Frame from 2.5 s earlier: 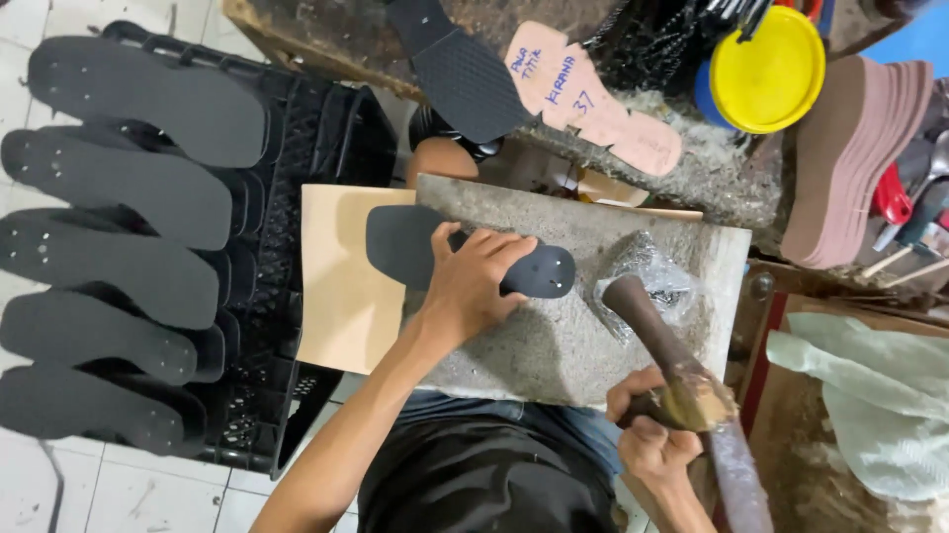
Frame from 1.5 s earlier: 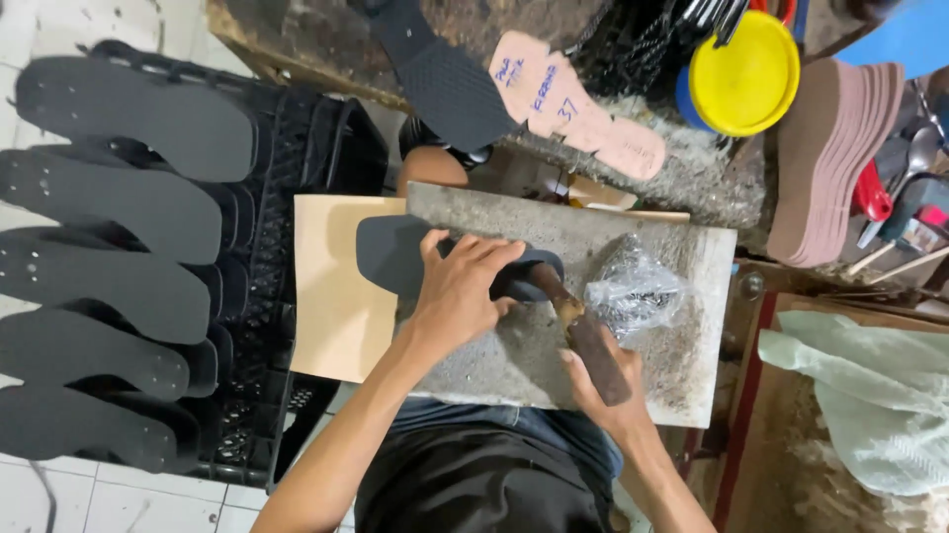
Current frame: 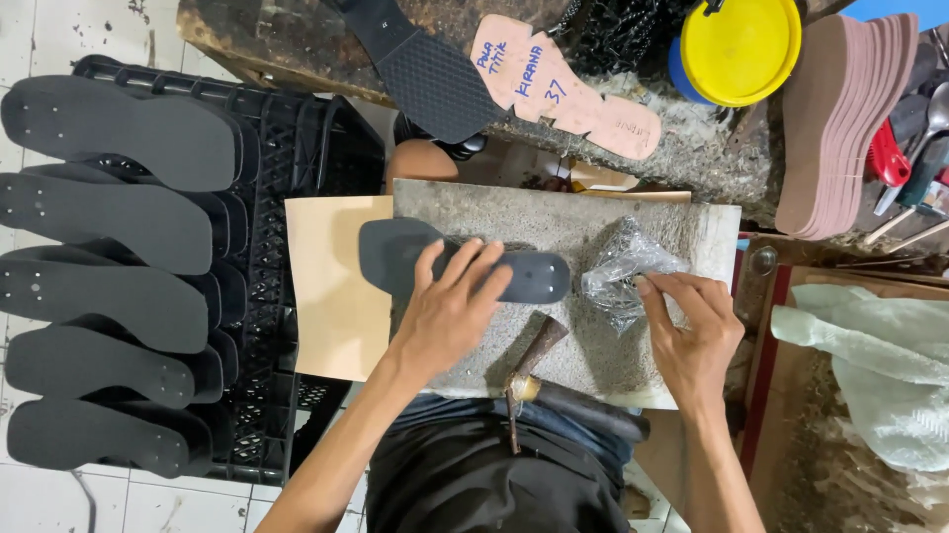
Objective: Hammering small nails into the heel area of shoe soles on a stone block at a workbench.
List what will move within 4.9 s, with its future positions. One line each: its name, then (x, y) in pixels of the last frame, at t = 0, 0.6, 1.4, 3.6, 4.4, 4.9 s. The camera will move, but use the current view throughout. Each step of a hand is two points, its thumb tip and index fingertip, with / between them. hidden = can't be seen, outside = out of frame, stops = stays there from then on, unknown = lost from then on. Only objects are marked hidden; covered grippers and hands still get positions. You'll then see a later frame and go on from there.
hammer with dark handle: (543, 392) (543, 392) (545, 394) (612, 418) (526, 311) (531, 388)
small metal nail-holding tool: hidden (550, 346) (528, 271) hidden hidden hidden
left hand: (487, 296)/(507, 282) (551, 351)/(553, 346) (527, 270)/(521, 270) (500, 299)/(496, 252) (496, 307)/(495, 256) (474, 287)/(530, 274)
right hand: (648, 283)/(648, 281) (558, 341)/(567, 325) (557, 420)/(566, 389) (595, 403)/(598, 362) (548, 358)/(575, 347) (617, 354)/(612, 343)

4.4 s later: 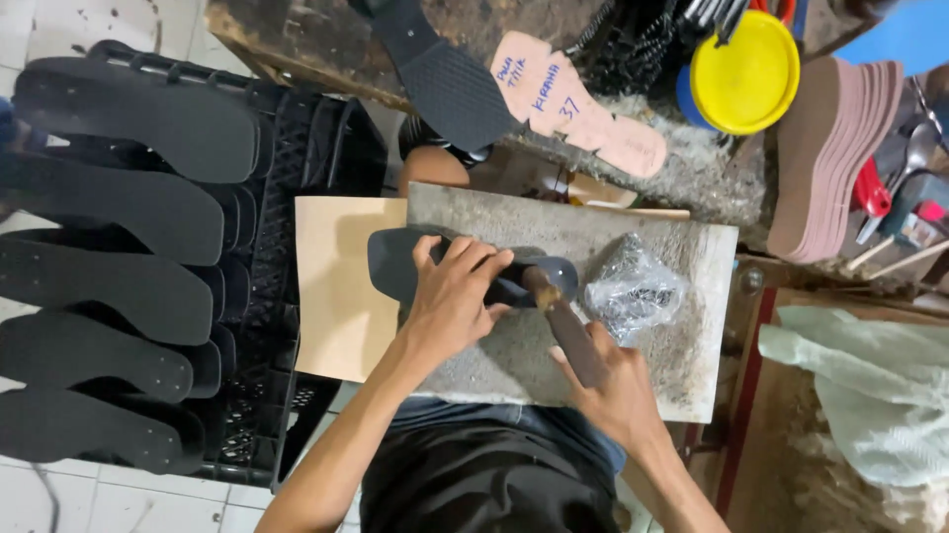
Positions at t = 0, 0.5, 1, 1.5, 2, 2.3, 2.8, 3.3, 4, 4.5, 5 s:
hammer with dark handle: (558, 308) (564, 381) (564, 381) (564, 381) (564, 381) (558, 379) (619, 335) (609, 322) (614, 337) (625, 329) (652, 358)
black heeled shoe sole: (470, 274) (476, 267) (475, 255) (480, 253) (480, 251) (478, 253) (477, 254) (472, 252) (468, 255) (468, 256) (459, 259)
small metal nail-holding tool: hidden hidden hidden (583, 350) (541, 287) (540, 280) (542, 284) (537, 283) (537, 287) hidden hidden
left hand: (507, 309)/(510, 258) (489, 287)/(546, 277) (506, 287)/(526, 265) (587, 360)/(589, 346) (542, 292)/(535, 288) (540, 278)/(534, 280) (535, 278)/(537, 279) (536, 275)/(535, 281) (538, 276)/(527, 293) (520, 302)/(522, 253) (499, 289)/(506, 242)
right hand: (557, 360)/(583, 351) (624, 359)/(620, 348) (632, 297)/(634, 287) (577, 354)/(610, 316) (542, 402)/(570, 362) (547, 409)/(567, 392) (595, 383)/(599, 354) (586, 373)/(594, 345) (587, 373)/(593, 341) (610, 375)/(607, 353) (630, 381)/(621, 396)

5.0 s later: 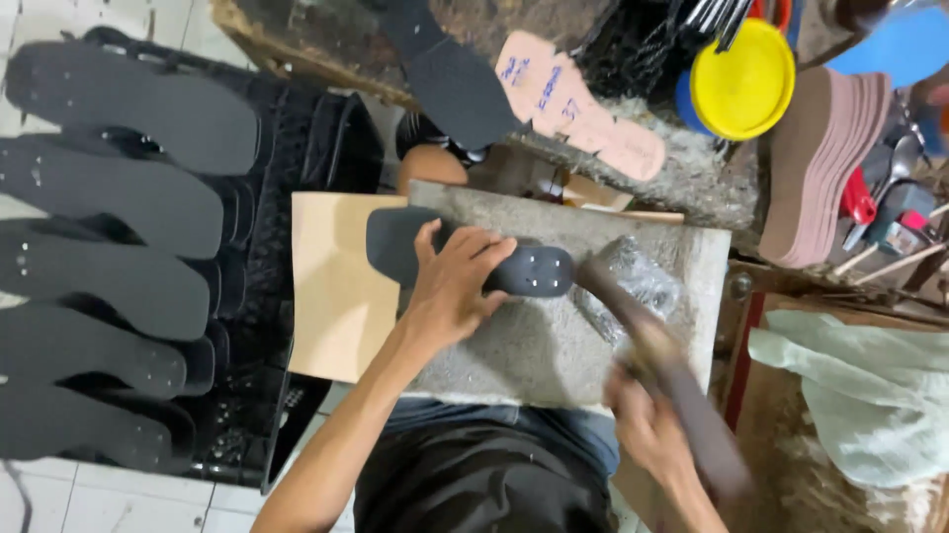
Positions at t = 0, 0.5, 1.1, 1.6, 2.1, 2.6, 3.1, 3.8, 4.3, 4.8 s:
hammer with dark handle: (658, 361) (649, 399) (526, 360) stops
black heeled shoe sole: (469, 258) (474, 257) (440, 289) (349, 358) (94, 376) (106, 348) (89, 347) stops
black heeled shoe sole: (442, 68) (442, 68) (442, 68) (442, 68) (442, 68) (442, 68) (442, 68) (478, 267) (534, 407) (537, 415)
left hand: (506, 289)/(516, 242) (504, 292)/(514, 244) (487, 326)/(499, 273) (385, 389)/(316, 343) (24, 387)/outside (60, 352)/(28, 356) (134, 338)/(93, 336) (414, 202)/(448, 198) (546, 347)/(546, 341) (544, 350)/(528, 344)
right hand: (634, 383)/(624, 398) (595, 380)/(587, 350) (545, 381)/(563, 340) (384, 362)/(386, 310) (153, 429)/(158, 366) (147, 399)/(157, 364) (360, 191)/(355, 160) (468, 356)/(526, 276) (571, 355)/(573, 310) (565, 351)/(571, 301)

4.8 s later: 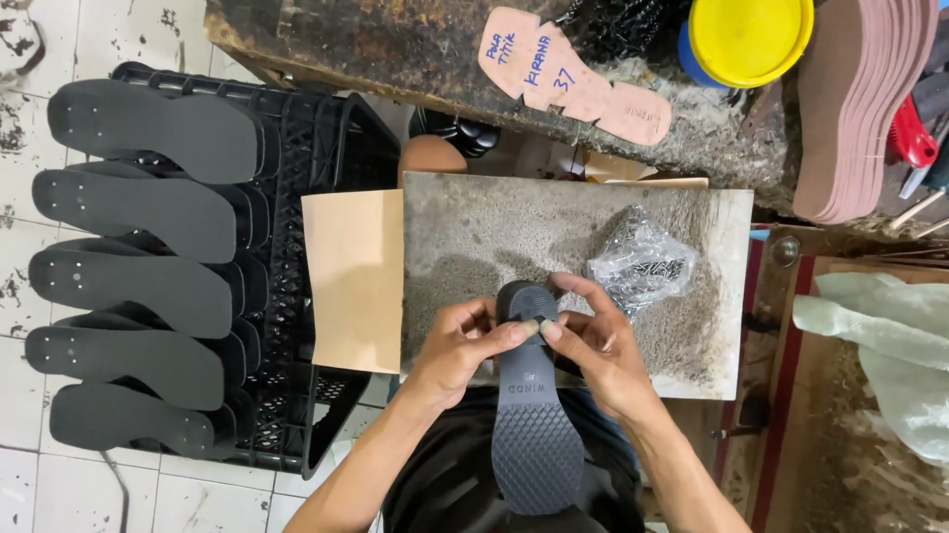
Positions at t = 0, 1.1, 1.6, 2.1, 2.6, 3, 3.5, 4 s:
hammer with dark handle: (524, 344) (524, 344) (524, 344) (524, 344) (524, 344) (546, 370) (632, 325) (641, 300)
black heeled shoe sole: (531, 397) (465, 254) (463, 254) (465, 252) (465, 252) (464, 251) stops
small metal nail-holding tool: hidden hidden (541, 297) (565, 301) (572, 321) (556, 256) stops
left hand: (528, 331)/(515, 327) (526, 294)/(537, 265) (534, 289)/(553, 254) (563, 307)/(565, 284) (569, 318)/(571, 307) (555, 254)/(551, 254) (553, 251)/(554, 253) (546, 249)/(550, 259)
right hand: (547, 330)/(554, 278) (632, 317)/(620, 314) (632, 268)/(635, 267) (647, 282)/(648, 283) (581, 311)/(579, 327) (547, 395)/(570, 369) (615, 366)/(621, 332) (614, 344)/(617, 331)

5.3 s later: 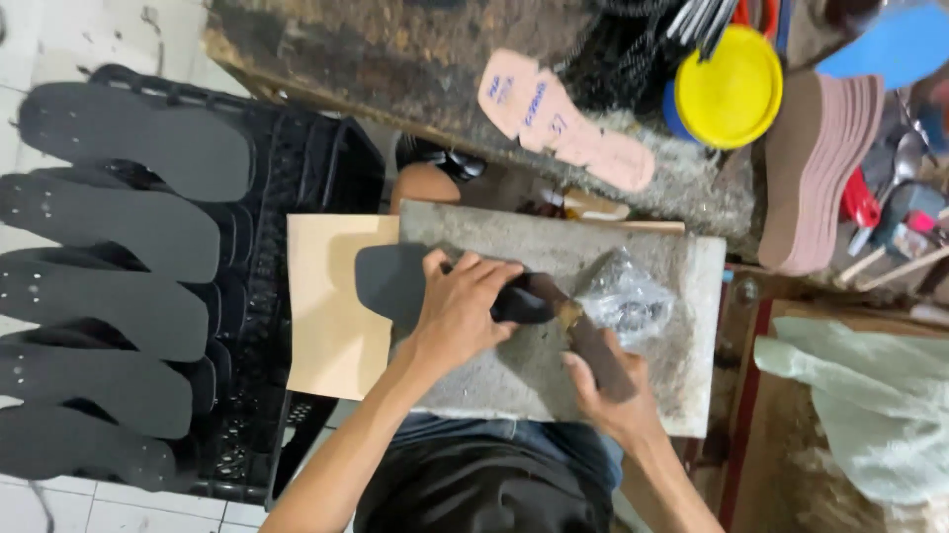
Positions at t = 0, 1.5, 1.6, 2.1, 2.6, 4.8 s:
hammer with dark handle: (575, 321) (549, 398) (549, 398) (549, 398) (549, 398) (667, 403)
black heeled shoe sole: (454, 289) (462, 266) (464, 266) (460, 262) (462, 263) (454, 268)
left hand: (514, 316)/(520, 261) (514, 304)/(541, 276) (516, 303)/(537, 278) (509, 301)/(534, 274) (565, 325)/(571, 308) (526, 304)/(518, 256)
right hand: (578, 347)/(583, 320) (637, 338)/(632, 343) (633, 303)/(633, 299) (621, 305)/(630, 294) (659, 309)/(654, 315) (652, 421)/(659, 395)

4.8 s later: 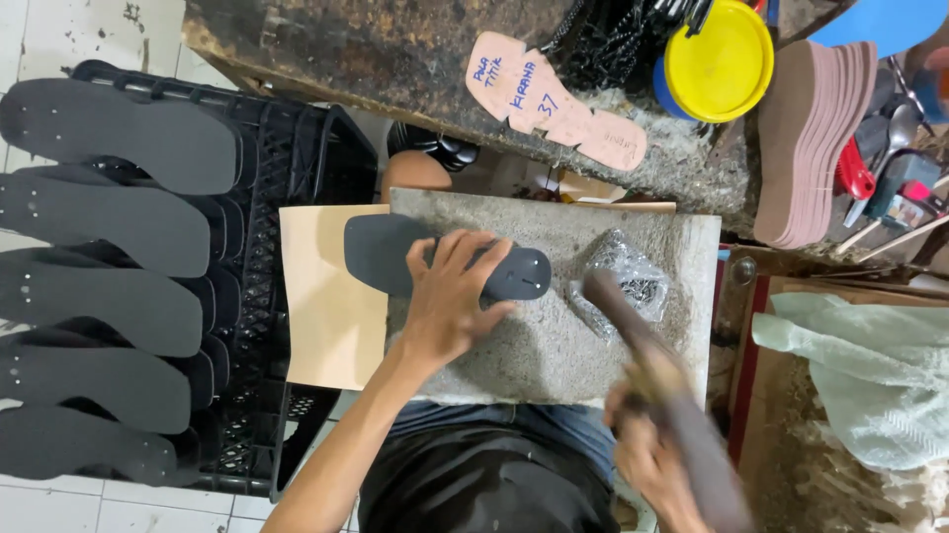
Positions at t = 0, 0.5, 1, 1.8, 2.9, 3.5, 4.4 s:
hammer with dark handle: (661, 388) (690, 446) (550, 317) (547, 387) (547, 387) (538, 386) (576, 306)
small metal nail-holding tool: hidden hidden hidden hidden (536, 343) (525, 276) (520, 273)
left hand: (519, 296)/(510, 249) (511, 295)/(502, 246) (500, 301)/(500, 251) (483, 293)/(501, 276) (537, 342)/(537, 331) (518, 274)/(515, 274) (507, 267)/(503, 285)
right hand: (648, 409)/(655, 383) (668, 428)/(641, 371) (552, 353)/(570, 337) (624, 298)/(629, 291) (546, 337)/(549, 343) (543, 412)/(560, 391) (566, 348)/(577, 347)

